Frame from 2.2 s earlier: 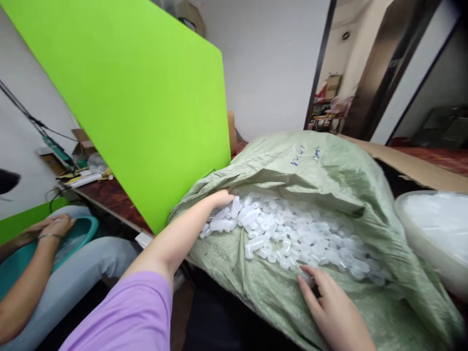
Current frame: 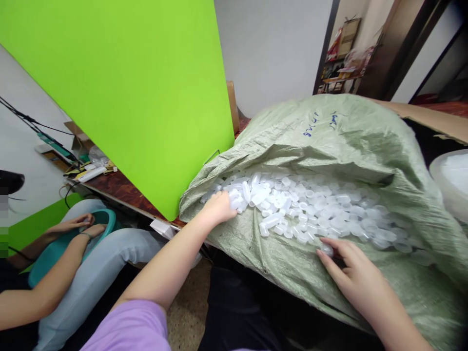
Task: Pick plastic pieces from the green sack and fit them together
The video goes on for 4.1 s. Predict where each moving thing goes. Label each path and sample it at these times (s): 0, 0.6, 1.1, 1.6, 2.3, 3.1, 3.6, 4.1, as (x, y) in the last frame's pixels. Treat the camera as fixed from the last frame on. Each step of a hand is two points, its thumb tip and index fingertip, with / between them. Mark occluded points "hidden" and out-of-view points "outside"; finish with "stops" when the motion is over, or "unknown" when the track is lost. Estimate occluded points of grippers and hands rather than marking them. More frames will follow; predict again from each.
bunch of small translucent plastic bottles: (235, 200) (237, 199) (244, 210) (298, 336) (292, 323) (295, 316) (297, 308) (302, 321)
small translucent plastic cap: (326, 250) (326, 248) (339, 248) (321, 338) (313, 346) (315, 339) hidden hidden
left hand: (237, 212)/(228, 195) (236, 212)/(231, 200) (249, 220)/(244, 198) outside/(310, 333) outside/(301, 336) (305, 348)/(300, 322) (298, 321)/(300, 313) outside/(302, 317)
right hand: (320, 253)/(320, 243) (321, 253)/(320, 242) (334, 254)/(336, 240) outside/(315, 350) outside (313, 344)/(310, 335) (312, 324)/(310, 319) (334, 236)/(346, 239)

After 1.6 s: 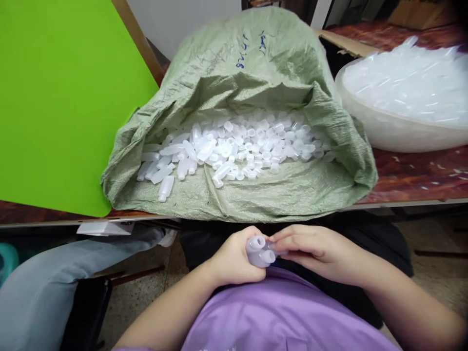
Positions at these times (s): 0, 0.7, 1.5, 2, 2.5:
bunch of small translucent plastic bottles: (259, 252) (255, 245) (257, 239) (259, 233) (262, 239)
left hand: (262, 271)/(266, 245) (264, 262)/(262, 249) (267, 254)/(261, 240) (261, 241)/(261, 234) (275, 256)/(262, 237)
right hand: (286, 258)/(269, 255) (281, 256)/(275, 257) (271, 249)/(270, 244) (270, 237)/(268, 235) (273, 166)/(282, 165)

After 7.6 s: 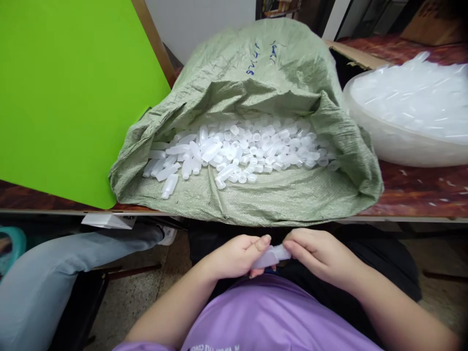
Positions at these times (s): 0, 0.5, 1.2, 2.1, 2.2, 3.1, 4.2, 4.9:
bunch of small translucent plastic bottles: (266, 257) (263, 255) (260, 270) hidden hidden hidden hidden hidden
bunch of small translucent plastic bottles: hidden hidden hidden (168, 181) (169, 180) (163, 169) (245, 238) (250, 245)
small translucent plastic cap: (283, 252) (279, 249) (275, 269) hidden hidden hidden hidden hidden
small translucent plastic cap: hidden hidden hidden (262, 181) (265, 185) (268, 203) (268, 258) (282, 259)
left hand: (268, 234)/(274, 269) (266, 230)/(269, 270) (274, 301)/(264, 287) (175, 186)/(168, 178) (177, 186)/(159, 171) (165, 178)/(161, 174) (240, 259)/(249, 248) (250, 265)/(252, 250)
right hand: (287, 247)/(282, 251) (281, 256)/(273, 247) (264, 272)/(279, 276) (258, 183)/(260, 178) (261, 190)/(262, 182) (264, 209)/(264, 202) (291, 274)/(269, 272) (285, 264)/(274, 257)

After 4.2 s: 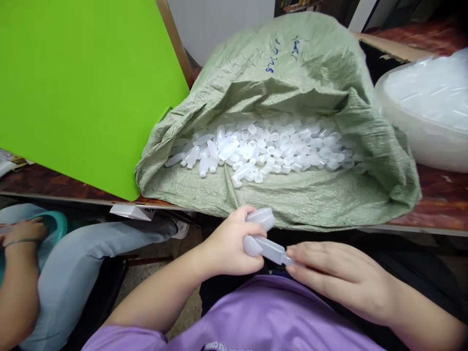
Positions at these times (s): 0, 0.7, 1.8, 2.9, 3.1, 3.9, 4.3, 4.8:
bunch of small translucent plastic bottles: (262, 237) (266, 244) (266, 253) (278, 260) (283, 261) (277, 251) (282, 250) (281, 258)
small translucent plastic cap: (287, 258) (301, 261) (288, 260) hidden hidden hidden hidden hidden
small translucent plastic cap: hidden hidden hidden hidden (259, 178) (300, 249) (299, 257) (293, 253)
left hand: (257, 257)/(266, 247) (266, 264)/(268, 250) (266, 270)/(266, 264) (275, 282)/(290, 275) (279, 281)/(295, 273) (282, 258)/(295, 243) (302, 268)/(302, 254) (294, 288)/(298, 266)
right hand: (312, 277)/(289, 272) (303, 267)/(292, 258) (283, 265)/(286, 269) (287, 211)/(285, 214) (258, 182)/(260, 175) (301, 260)/(291, 239) (299, 267)/(287, 246) (290, 259)/(285, 246)

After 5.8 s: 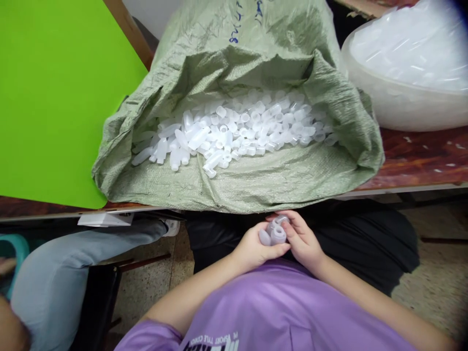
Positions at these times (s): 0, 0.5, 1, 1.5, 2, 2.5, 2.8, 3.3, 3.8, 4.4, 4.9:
bunch of small translucent plastic bottles: (272, 234) (268, 240) (267, 245) (267, 237) (269, 245) (263, 242) (260, 229) (259, 230) (251, 233) (265, 232) (266, 233)
small translucent plastic cap: (281, 221) (279, 234) (276, 238) (275, 231) (277, 241) (268, 235) hidden hidden hidden hidden hidden
small translucent plastic cap: hidden hidden hidden hidden hidden hidden hidden (260, 149) (286, 216) (303, 230) (300, 239)
left hand: (291, 248)/(282, 232) (267, 246)/(267, 237) (263, 260)/(267, 247) (260, 245)/(267, 231) (256, 245)/(264, 236) (255, 245)/(260, 236) (254, 242)/(262, 214) (264, 243)/(265, 230) (259, 243)/(261, 229) (279, 244)/(276, 229) (280, 247)/(274, 236)
right hand: (283, 224)/(276, 217) (278, 240)/(272, 233) (275, 242)/(270, 238) (275, 234)/(273, 226) (275, 227)/(277, 242) (264, 229)/(274, 246) (271, 222)/(275, 227) (260, 155)/(260, 148) (282, 225)/(270, 215) (287, 231)/(282, 228) (288, 235)/(284, 238)

